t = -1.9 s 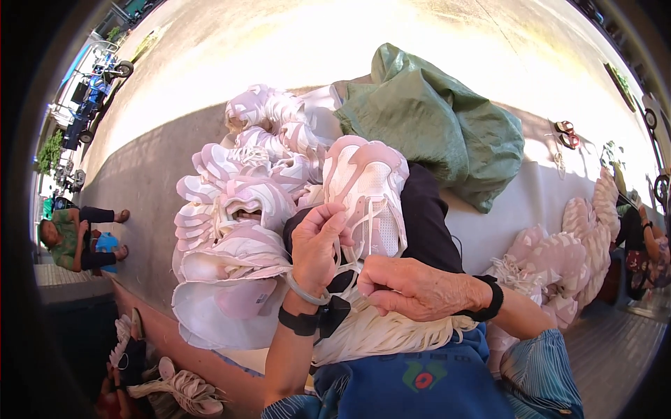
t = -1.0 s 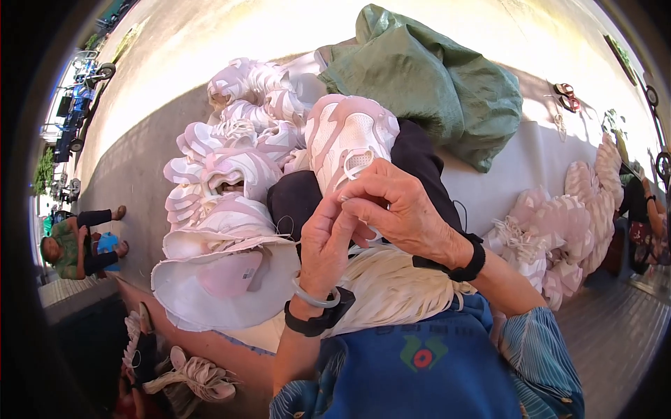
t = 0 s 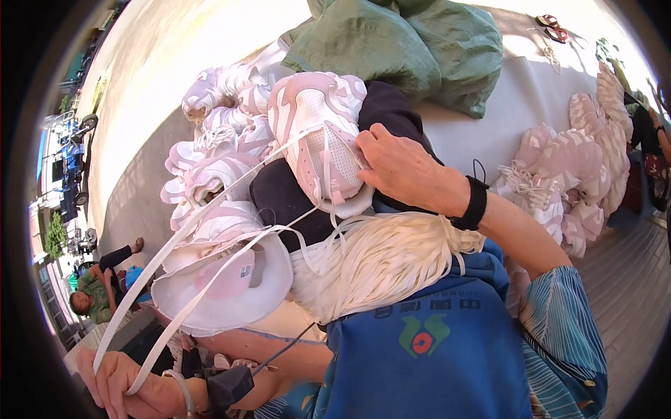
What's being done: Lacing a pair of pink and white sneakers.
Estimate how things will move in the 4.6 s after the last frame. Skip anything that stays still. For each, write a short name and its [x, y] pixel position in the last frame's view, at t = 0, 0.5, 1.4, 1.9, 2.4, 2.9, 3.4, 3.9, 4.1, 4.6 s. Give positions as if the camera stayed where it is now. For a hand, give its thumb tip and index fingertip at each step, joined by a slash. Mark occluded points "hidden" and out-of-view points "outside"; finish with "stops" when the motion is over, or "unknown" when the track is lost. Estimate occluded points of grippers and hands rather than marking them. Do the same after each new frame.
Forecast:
pink and white sneaker upper: [320, 141] [322, 139] [320, 144] [320, 144] [320, 144] [319, 133] [313, 129] stops
white flat shoelace: [210, 207] [229, 218] [295, 198] [330, 234] [344, 140] [298, 140] [306, 135] [312, 132] stops
right hand: [364, 171]/[365, 149] [362, 160]/[362, 148] [356, 214]/[344, 201] [560, 70]/[540, 76] unknown

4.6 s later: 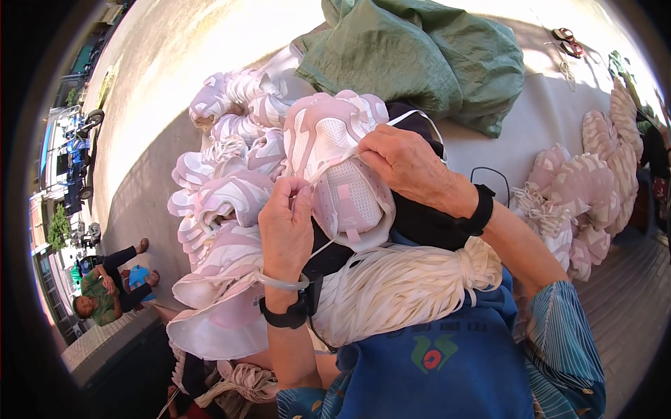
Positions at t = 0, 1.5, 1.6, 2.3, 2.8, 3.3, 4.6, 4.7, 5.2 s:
pink and white sneaker upper: [339, 164] [336, 164] [337, 164] [336, 164] [337, 163] [336, 164] [335, 153] stops
white flat shoelace: [333, 160] [333, 160] [333, 160] [333, 160] [333, 159] [334, 160] [357, 152] [355, 156] [351, 165]
left hand: [305, 189]/[308, 188] [308, 165]/[303, 168] [310, 164]/[304, 167] [308, 167]/[302, 167] [311, 165]/[305, 165] [316, 164]/[309, 164] [351, 164]/[340, 163] [351, 166]/[341, 166] [354, 171]/[346, 171]
right hand: [365, 155]/[371, 156] [360, 148]/[363, 148] [360, 148]/[364, 148] [359, 149]/[363, 148] [361, 149]/[363, 147] [355, 151]/[365, 154] [370, 172]/[374, 161] [379, 177]/[382, 170] [376, 181]/[370, 168]

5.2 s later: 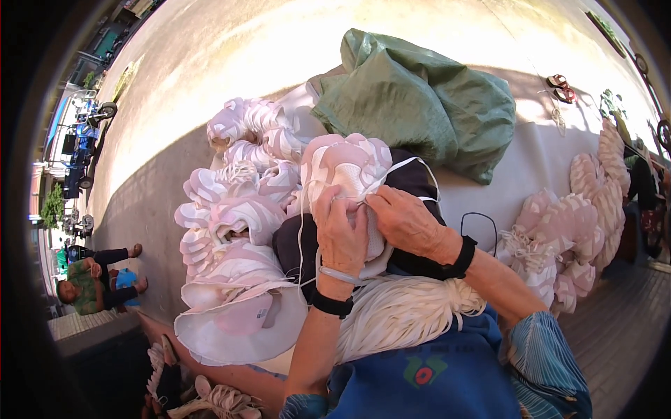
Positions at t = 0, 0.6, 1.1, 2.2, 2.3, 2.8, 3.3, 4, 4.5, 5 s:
pink and white sneaker upper: [348, 189] [346, 195] [343, 197] [343, 195] [344, 195] [344, 197] [347, 199] [352, 199] [357, 204] [357, 201]
white flat shoelace: [359, 201] [355, 195] [361, 193] [368, 180] [368, 180] [342, 208] [343, 208] [363, 216] [379, 225] [440, 238]
left hand: [360, 207]/[353, 206] [346, 213]/[342, 211] [340, 222]/[324, 195] [327, 223]/[331, 196] [327, 223]/[331, 196] [334, 221]/[328, 197] [330, 209]/[315, 189] [348, 178]/[336, 180] [363, 178]/[343, 176] [357, 173]/[341, 172]
right hand: [378, 217]/[374, 205] [375, 213]/[370, 193] [347, 274]/[352, 264] [346, 216]/[354, 210] [345, 216]/[353, 211] [357, 225]/[361, 222] [361, 216]/[364, 214] [373, 209]/[384, 231] [387, 226]/[407, 248] [529, 244]/[541, 264]

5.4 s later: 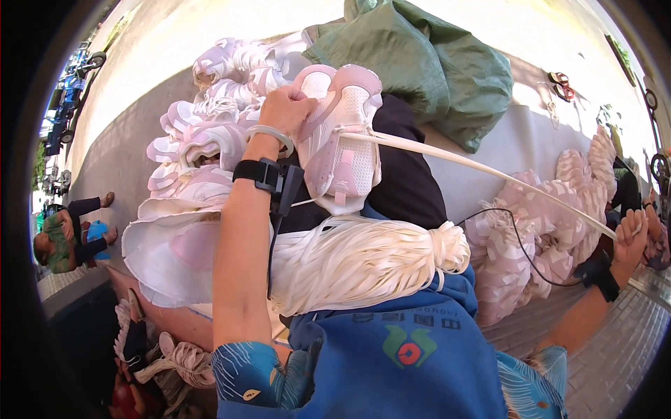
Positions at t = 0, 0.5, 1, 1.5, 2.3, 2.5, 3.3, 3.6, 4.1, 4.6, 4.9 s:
pink and white sneaker upper: [340, 136] [340, 131] [340, 126] [340, 129] [342, 135] [342, 133] [336, 130] [335, 130] [332, 132] [328, 130] [328, 127]
white flat shoelace: [472, 164] [361, 136] [344, 129] [374, 140] [358, 150] [355, 155] [352, 163] [377, 176] [355, 152] [350, 145] [348, 145]
left hand: [313, 101]/[303, 103] [327, 128]/[319, 124] [323, 126]/[324, 123] [330, 130]/[334, 125] [363, 103]/[319, 79] [362, 104]/[317, 81] [345, 170]/[336, 197] [350, 184]/[346, 203] [332, 192]/[313, 190] [334, 188]/[318, 190] [314, 160]/[303, 157]
right hand: [638, 207]/[634, 224] [387, 151]/[390, 142] [363, 146]/[366, 141] [353, 172]/[361, 171] [371, 154]/[384, 164] [363, 189]/[378, 194] [359, 194]/[371, 192] [373, 204]/[388, 195] [371, 169]/[382, 162] [372, 161]/[376, 155] [367, 158]/[381, 156]

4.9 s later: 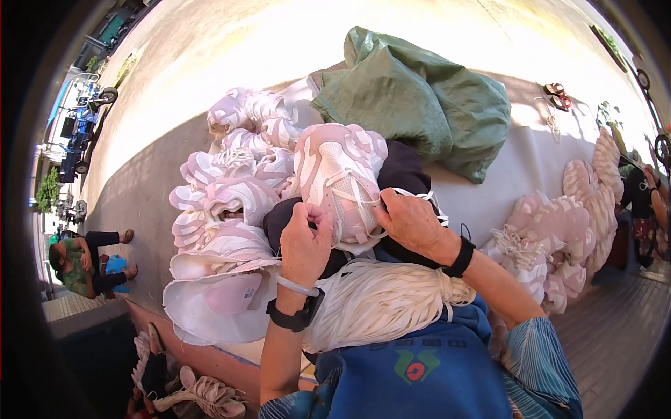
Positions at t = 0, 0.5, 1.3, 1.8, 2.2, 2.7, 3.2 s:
white flat shoelace: [359, 199] [358, 201] [365, 209] [358, 235] [303, 291] [335, 273] [329, 270]
left hand: [329, 215]/[319, 212] [334, 203]/[317, 185] [356, 241]/[354, 245] [351, 225]/[361, 232] [269, 217]/[293, 222] [213, 235]/[238, 264] [198, 231]/[217, 257]
right hand: [377, 209]/[389, 206] [375, 212]/[388, 208] [383, 229]/[398, 217] [376, 275]/[386, 275] [357, 334]/[367, 323] [430, 196]/[419, 217] [433, 171]/[411, 187]

